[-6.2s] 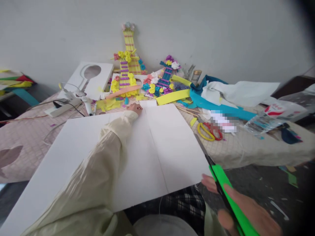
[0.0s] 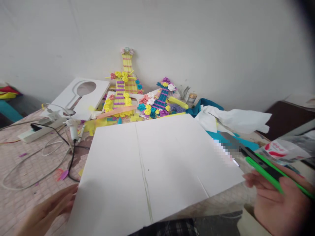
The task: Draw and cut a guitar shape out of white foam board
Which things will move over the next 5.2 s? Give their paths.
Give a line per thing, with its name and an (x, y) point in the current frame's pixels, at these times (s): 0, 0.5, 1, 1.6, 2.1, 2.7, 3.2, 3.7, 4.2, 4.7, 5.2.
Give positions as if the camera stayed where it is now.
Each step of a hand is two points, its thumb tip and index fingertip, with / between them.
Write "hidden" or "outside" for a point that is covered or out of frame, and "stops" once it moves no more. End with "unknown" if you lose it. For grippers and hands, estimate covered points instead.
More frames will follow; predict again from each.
green utility knife: hidden (174, 128) (148, 126) (141, 132) (140, 133) (140, 134) (139, 134) (140, 134) (139, 136) (138, 138) (138, 141)

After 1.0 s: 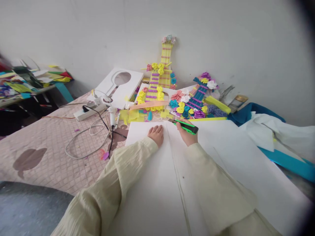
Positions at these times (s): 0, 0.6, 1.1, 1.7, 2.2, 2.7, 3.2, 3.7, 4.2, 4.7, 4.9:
green utility knife: (185, 126) (176, 131) (175, 133) (175, 133) (175, 133) (174, 133) (172, 134) (171, 137) (171, 139) (172, 142) (173, 145)
right hand: (178, 124)/(178, 122) (172, 129)/(171, 124) (171, 130)/(169, 125) (170, 130)/(169, 126) (171, 130)/(170, 125) (171, 130)/(170, 126) (169, 131)/(168, 128) (168, 133)/(167, 129) (168, 136)/(167, 131) (169, 138)/(168, 134) (169, 140)/(169, 135)

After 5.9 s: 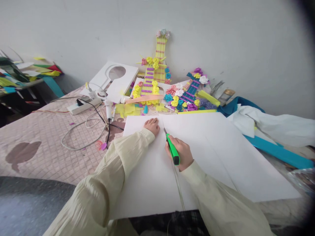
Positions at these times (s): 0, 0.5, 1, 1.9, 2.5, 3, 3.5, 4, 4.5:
green utility knife: (173, 149) (175, 165) (180, 181) (191, 221) outside outside outside outside outside
small white foam board offcut: hidden hidden hidden hidden hidden hidden hidden (149, 161) (145, 166)
right hand: (168, 143)/(167, 137) (170, 156)/(170, 148) (174, 169)/(173, 160) (182, 201)/(179, 186) outside/(187, 220) outside outside unknown

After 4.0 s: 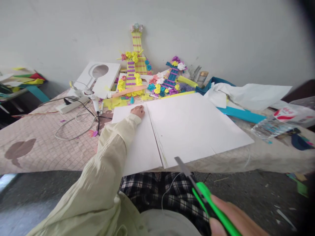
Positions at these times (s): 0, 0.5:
green utility knife: (202, 191) (226, 172)
left hand: (143, 112)/(145, 109) (139, 106)/(141, 103)

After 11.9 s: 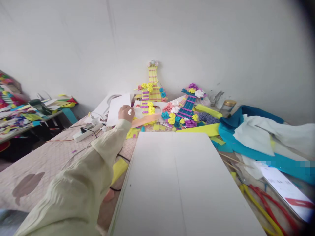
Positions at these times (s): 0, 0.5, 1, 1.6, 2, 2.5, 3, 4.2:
crumpled white tissue: (130, 112) (180, 192) (155, 186) (120, 218) (120, 193) hidden hidden hidden
left hand: (133, 112)/(133, 111) (172, 192)/(169, 188) outside/(158, 214) outside/(159, 227) outside/(159, 225) outside/(159, 225) outside/(159, 226) outside/(159, 228)

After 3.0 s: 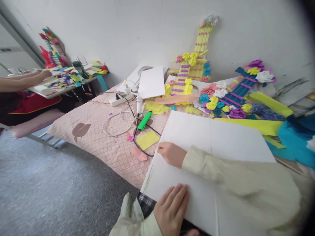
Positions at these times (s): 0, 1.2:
left hand: outside/(190, 196) (195, 227)/(189, 198)
right hand: (160, 163)/(158, 166) (152, 181)/(152, 184)

